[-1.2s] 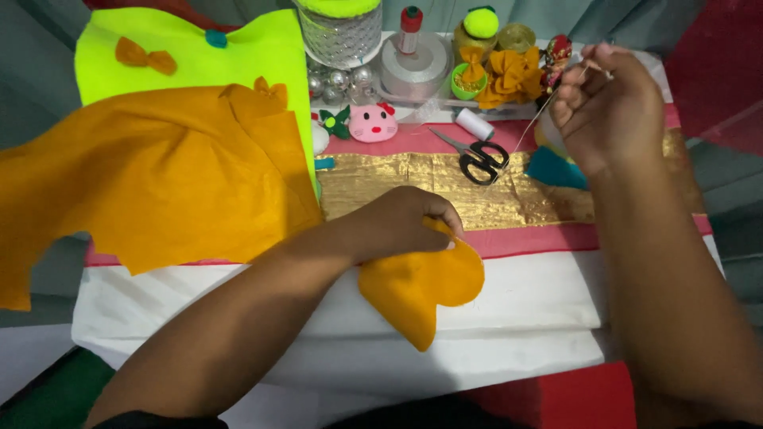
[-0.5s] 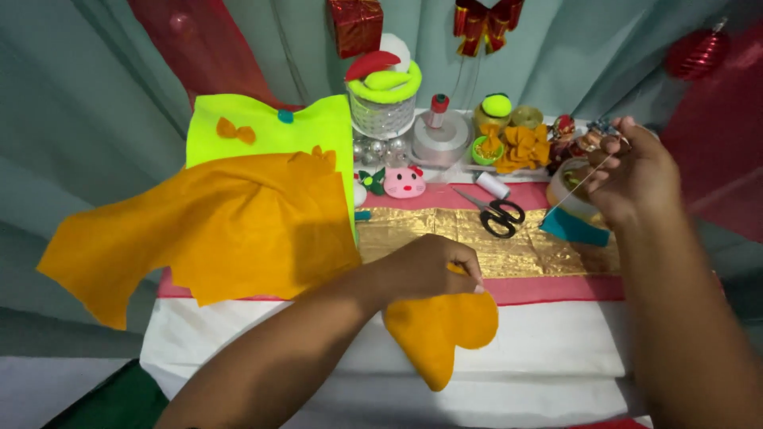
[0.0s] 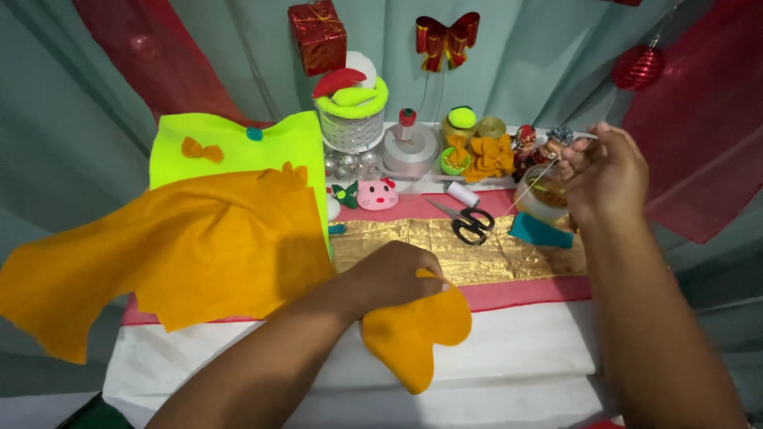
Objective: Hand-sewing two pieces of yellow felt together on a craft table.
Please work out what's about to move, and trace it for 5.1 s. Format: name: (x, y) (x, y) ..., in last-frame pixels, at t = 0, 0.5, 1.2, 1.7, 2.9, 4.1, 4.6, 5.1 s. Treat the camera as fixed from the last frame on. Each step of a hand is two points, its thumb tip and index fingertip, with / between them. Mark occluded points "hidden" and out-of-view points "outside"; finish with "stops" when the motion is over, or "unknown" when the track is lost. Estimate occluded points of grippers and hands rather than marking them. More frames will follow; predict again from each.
heart-shaped yellow felt pieces: (416, 328) (399, 291) (403, 284) (402, 278) (402, 274) (402, 275) (405, 278) (405, 280)
sewing needle with white thread: (584, 135) (493, 184) (452, 223) (428, 222) (437, 230) (438, 230) (438, 234) (434, 225)
left hand: (443, 286)/(439, 284) (414, 246)/(414, 233) (416, 240)/(419, 235) (413, 226)/(418, 221) (412, 218)/(424, 218) (411, 221)/(423, 218) (418, 229)/(423, 224) (423, 232)/(427, 223)
right hand: (601, 128)/(597, 132) (500, 185)/(497, 185) (461, 220)/(455, 220) (438, 224)/(430, 228) (454, 237)/(451, 249) (453, 235)/(453, 247) (451, 239)/(450, 253) (449, 223)/(442, 223)

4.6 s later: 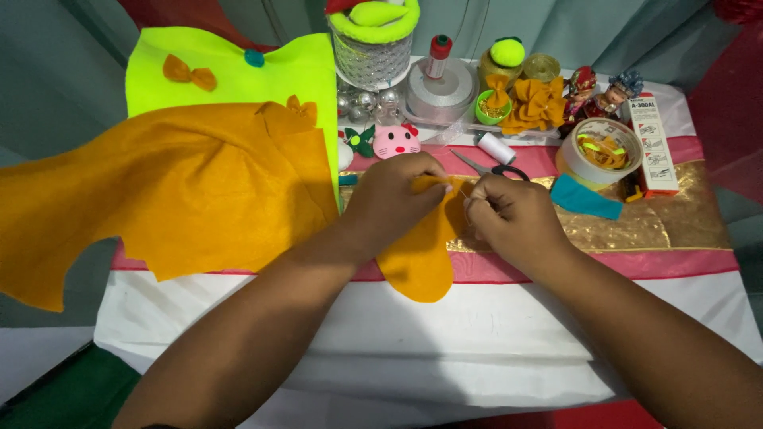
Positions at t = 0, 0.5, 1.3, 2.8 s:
heart-shaped yellow felt pieces: (422, 242) (422, 245) (423, 229) (457, 254)
sewing needle with white thread: (465, 194) (463, 183) (476, 173) (493, 153)
left hand: (443, 187)/(449, 181) (448, 191)/(454, 180) (429, 162)/(440, 154) (483, 239)/(491, 235)
right hand: (480, 201)/(478, 218) (481, 183)/(473, 181) (499, 189)/(498, 203) (498, 146)/(502, 146)

